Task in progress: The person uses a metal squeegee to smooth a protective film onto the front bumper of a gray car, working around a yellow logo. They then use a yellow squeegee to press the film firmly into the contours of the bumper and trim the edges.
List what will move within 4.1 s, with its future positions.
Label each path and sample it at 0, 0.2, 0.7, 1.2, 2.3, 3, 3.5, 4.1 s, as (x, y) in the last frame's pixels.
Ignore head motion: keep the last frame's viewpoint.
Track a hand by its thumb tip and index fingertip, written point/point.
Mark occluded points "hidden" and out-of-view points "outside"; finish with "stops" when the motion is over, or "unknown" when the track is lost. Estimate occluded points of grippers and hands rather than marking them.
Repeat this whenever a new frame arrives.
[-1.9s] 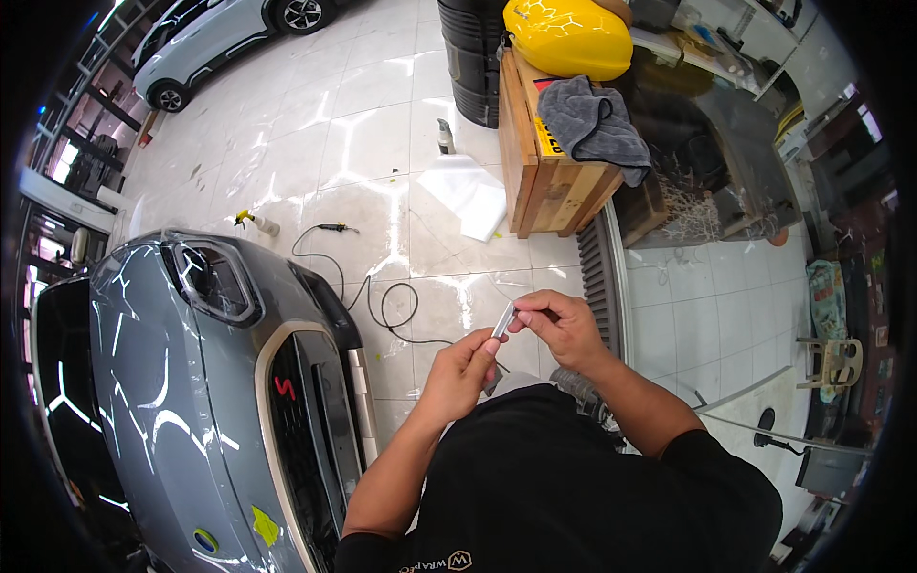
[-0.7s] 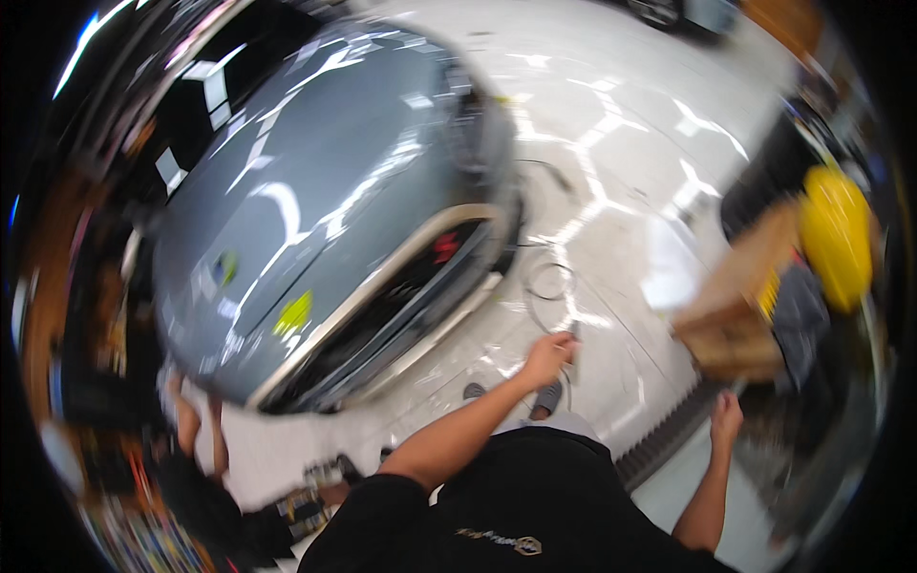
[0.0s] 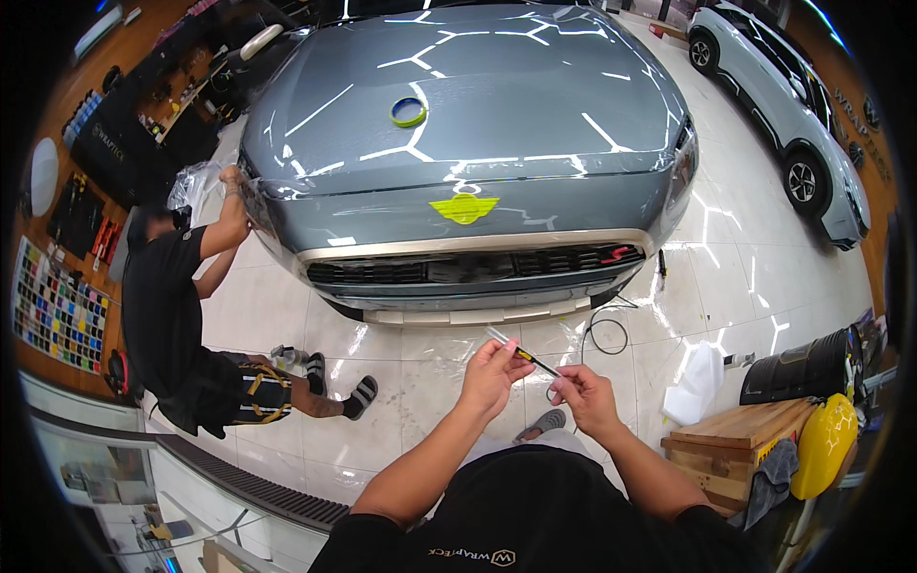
metal snap-off utility knife: (526, 357) (487, 362) (476, 343) (510, 222) (538, 276) (533, 255) (519, 268) (489, 212)
left hand: (510, 341)/(514, 346) (468, 346)/(475, 350) (459, 331)/(466, 332) (436, 224)/(432, 207) (459, 147)/(462, 128) (467, 180)/(461, 181) (473, 179)/(468, 178) (460, 177)/(457, 177)
right hand: (556, 384)/(554, 375) (515, 389)/(515, 379) (490, 367)/(490, 344) (516, 232)/(516, 229) (535, 290)/(534, 290) (537, 267)/(536, 260) (520, 278)/(521, 265) (508, 228)/(492, 205)

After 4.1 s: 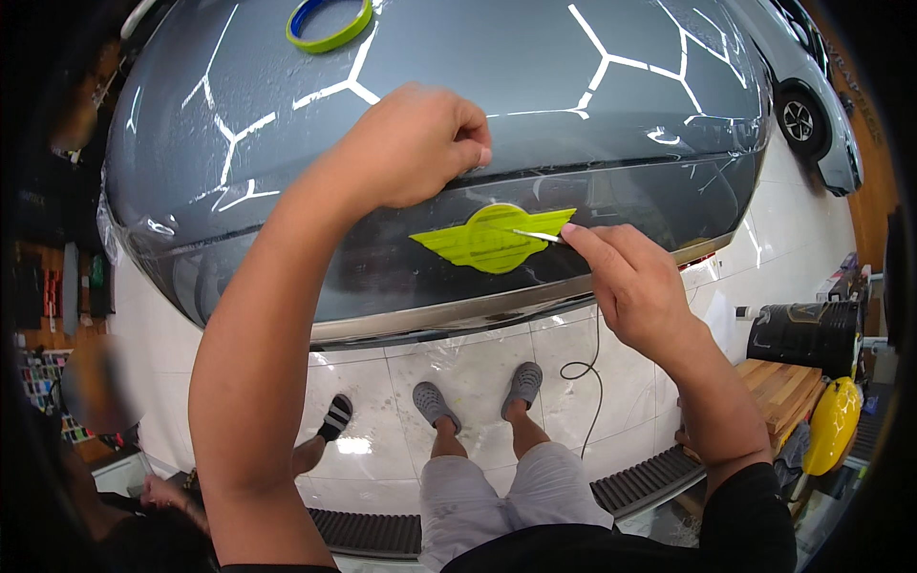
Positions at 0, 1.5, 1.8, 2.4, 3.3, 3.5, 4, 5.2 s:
metal snap-off utility knife: (556, 238) (503, 228) (501, 226) (502, 227) (517, 225) (523, 225) (534, 216) (527, 183)
left hand: (481, 155)/(469, 151) (494, 146)/(482, 151) stops
right hand: (592, 270)/(568, 230) (557, 247)/(524, 219) (556, 246)/(523, 218) (554, 248)/(525, 219) (567, 245)/(539, 217) (574, 245)/(545, 215) (590, 228)/(559, 204) (588, 170)/(549, 154)

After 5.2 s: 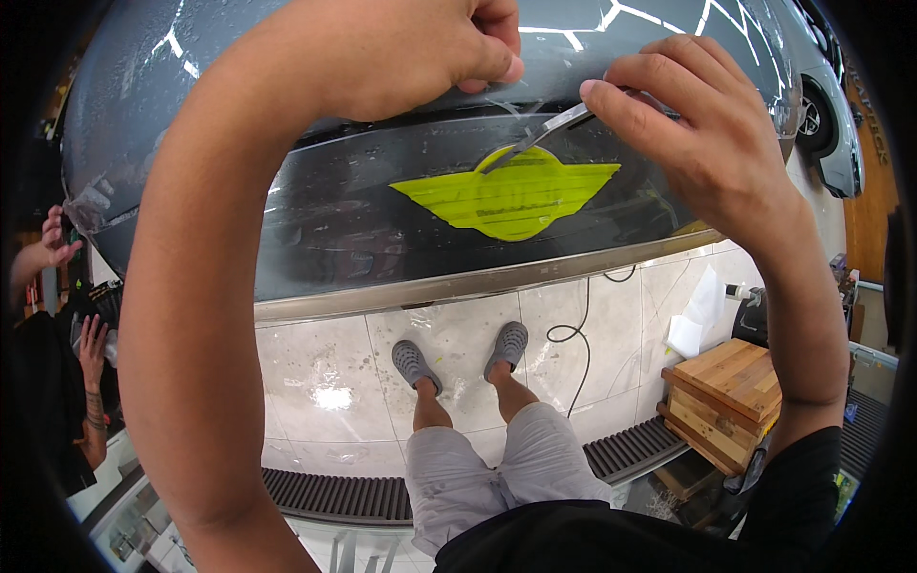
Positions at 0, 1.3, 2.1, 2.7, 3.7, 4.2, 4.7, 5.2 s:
metal snap-off utility knife: (556, 123) (601, 141) (615, 180) (607, 210) (624, 182) (640, 174) (651, 175) (660, 173)
left hand: (521, 62)/(494, 78) (525, 65)/(491, 73) (519, 64)/(481, 74) (504, 71)/(470, 74) (546, 91)/(504, 84) (479, 67)/(441, 69) (506, 75)/(464, 75) (502, 72)/(463, 75)
right hand: (639, 118)/(594, 86) (663, 161)/(640, 129) (656, 216)/(638, 179) (638, 256)/(628, 212) (679, 216)/(663, 182) (698, 200)/(678, 165) (704, 199)/(688, 170) (710, 196)/(694, 165)

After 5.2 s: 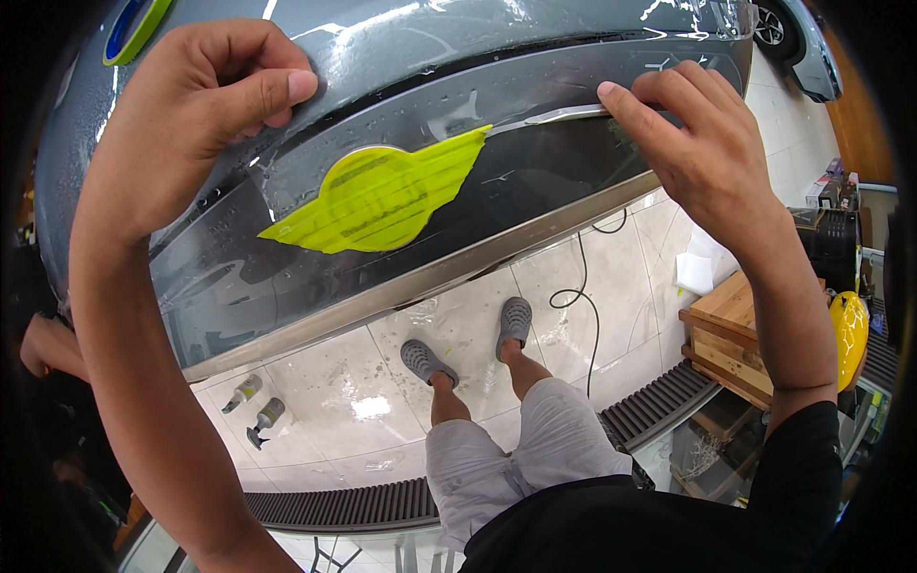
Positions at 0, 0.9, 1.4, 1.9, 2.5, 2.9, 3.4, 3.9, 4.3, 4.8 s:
metal snap-off utility knife: (573, 113) (543, 167) (521, 229) (470, 240) (450, 243) (440, 255) (427, 262) (421, 269) (418, 270) (403, 271)
left hand: (317, 85)/(299, 99) (307, 93)/(291, 108) (323, 85)/(311, 99) (320, 86)/(309, 97) (321, 82)/(311, 94) (322, 80)/(313, 92) (326, 76)/(316, 87) stops
right hand: (647, 123)/(607, 91) (598, 215)/(583, 173) (529, 274)/(531, 244) (462, 287)/(472, 265) (437, 297)/(451, 293) (427, 302)/(443, 300) (410, 310)/(426, 311) (409, 313)/(425, 313) (403, 318)/(419, 319) (383, 310)/(400, 312)

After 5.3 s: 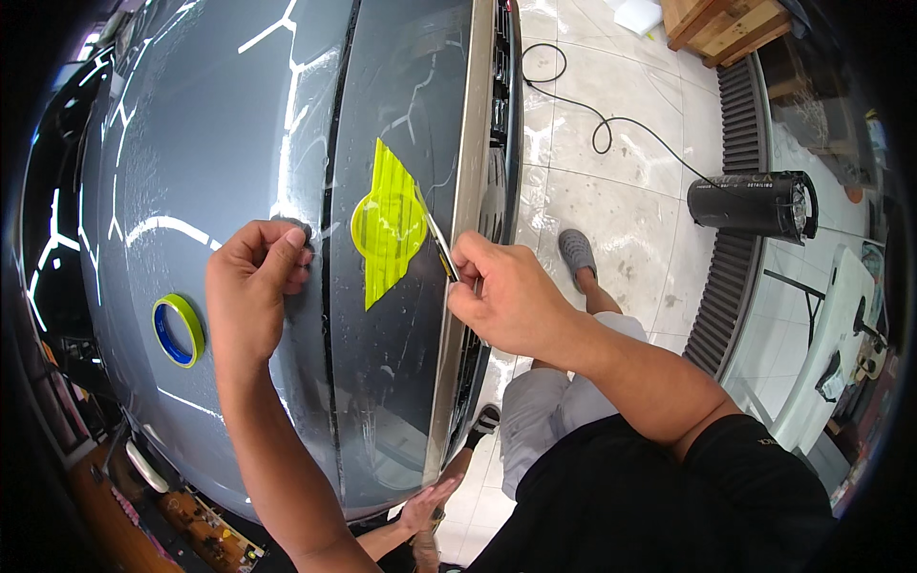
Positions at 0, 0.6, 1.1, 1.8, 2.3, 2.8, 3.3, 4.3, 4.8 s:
metal snap-off utility knife: (444, 254) (445, 258) (441, 258) (437, 262) (454, 260) (474, 250) (469, 271) (443, 307) (425, 318)
right hand: (456, 285)/(466, 272) (455, 288)/(463, 275) (450, 291)/(459, 277) (442, 294)/(455, 284) (466, 293)/(472, 280) (498, 276)/(498, 264) (484, 299)/(490, 285) (435, 334)/(454, 326) (413, 336)/(429, 334)

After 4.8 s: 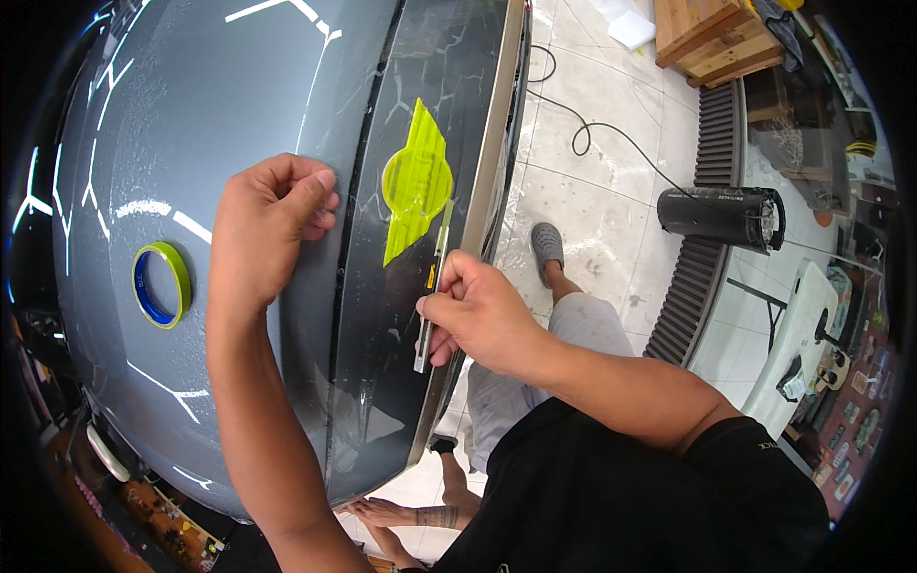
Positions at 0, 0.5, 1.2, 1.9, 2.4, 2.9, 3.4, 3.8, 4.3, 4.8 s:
metal snap-off utility knife: (433, 284) (417, 283) (397, 278) (387, 280) (376, 277) (370, 274) (480, 274) (506, 177) (522, 132) (539, 141)
clear protective film sheet: (370, 185) (370, 185) (374, 182) (375, 181) (372, 181) (372, 182) (385, 180) (378, 163) (378, 168) (368, 186)
right hand: (421, 301)/(435, 300) (402, 299)/(418, 300) (374, 284)/(398, 285) (368, 284)/(385, 289) (355, 277)/(370, 283) (349, 279)/(359, 283) (465, 298)/(472, 293) (532, 209)/(517, 197) (545, 130)/(535, 140) (555, 149)/(541, 155)

